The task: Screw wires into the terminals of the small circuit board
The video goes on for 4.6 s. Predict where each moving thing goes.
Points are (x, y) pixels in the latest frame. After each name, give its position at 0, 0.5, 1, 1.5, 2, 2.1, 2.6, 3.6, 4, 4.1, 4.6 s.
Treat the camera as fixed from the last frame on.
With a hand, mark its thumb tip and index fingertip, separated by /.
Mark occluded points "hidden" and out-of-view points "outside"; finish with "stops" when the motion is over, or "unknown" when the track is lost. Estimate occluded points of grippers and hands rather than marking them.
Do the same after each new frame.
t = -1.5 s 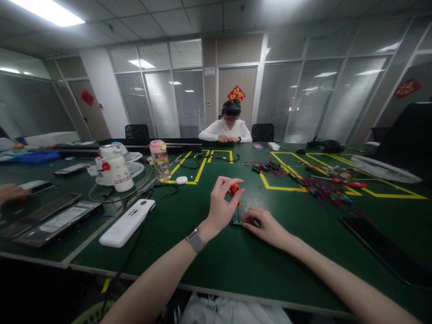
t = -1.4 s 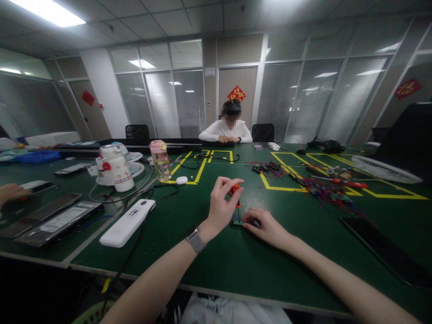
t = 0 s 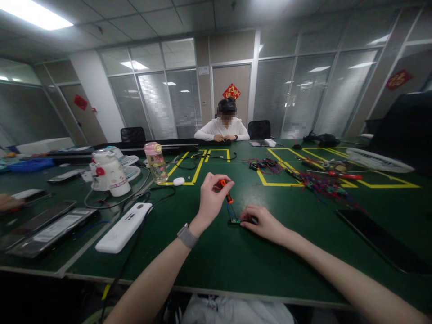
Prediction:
orange and black screwdriver: (229, 197) (232, 198) (231, 195) (235, 196) (230, 196) (231, 195) (233, 196) stops
left hand: (232, 182)/(231, 182) (237, 186)/(236, 178) (228, 179)/(236, 172) (246, 178)/(237, 186) (233, 173)/(240, 169) (237, 174)/(241, 170) (235, 173)/(239, 176) (247, 182)/(247, 176) (246, 182)/(244, 183) (244, 181)/(244, 184) (250, 190)/(241, 193)

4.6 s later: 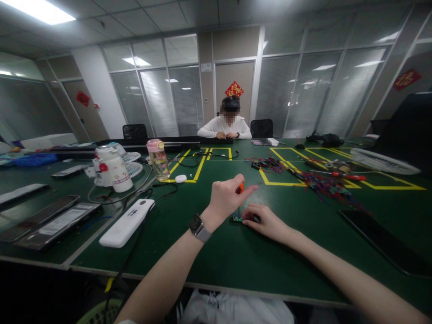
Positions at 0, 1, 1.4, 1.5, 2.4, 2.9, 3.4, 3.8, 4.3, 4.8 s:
left hand: (253, 188)/(244, 191) (249, 181)/(250, 180) (248, 180)/(250, 180) (248, 180)/(250, 179) (242, 177)/(247, 177) (240, 177)/(245, 178) (246, 180)/(247, 175) (242, 178)/(247, 171) (242, 179)/(249, 173) (246, 182)/(250, 176)

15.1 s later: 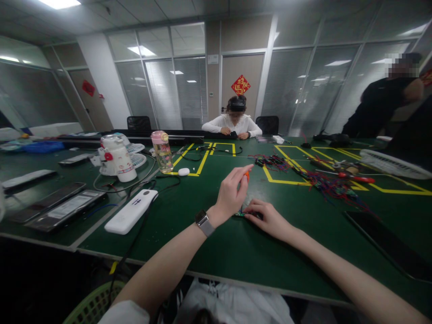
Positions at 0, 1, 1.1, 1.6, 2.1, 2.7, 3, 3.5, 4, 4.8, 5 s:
left hand: (247, 177)/(255, 167) (250, 178)/(251, 174) (248, 177)/(252, 174) (250, 177)/(254, 172) (248, 176)/(256, 168) (248, 173)/(255, 171) (247, 172)/(243, 178) (257, 181)/(258, 176) (249, 175)/(254, 167) (254, 180)/(249, 174) (244, 173)/(247, 177)

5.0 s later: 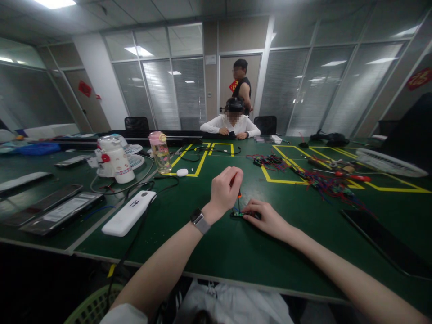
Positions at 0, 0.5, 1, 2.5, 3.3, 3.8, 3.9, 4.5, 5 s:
left hand: (242, 173)/(245, 177) (246, 173)/(241, 178) (252, 179)/(251, 173) (245, 178)/(241, 168) (244, 176)/(248, 163) (244, 174)/(250, 169) (246, 175)/(250, 170) (249, 177)/(251, 168) (246, 179)/(253, 169)

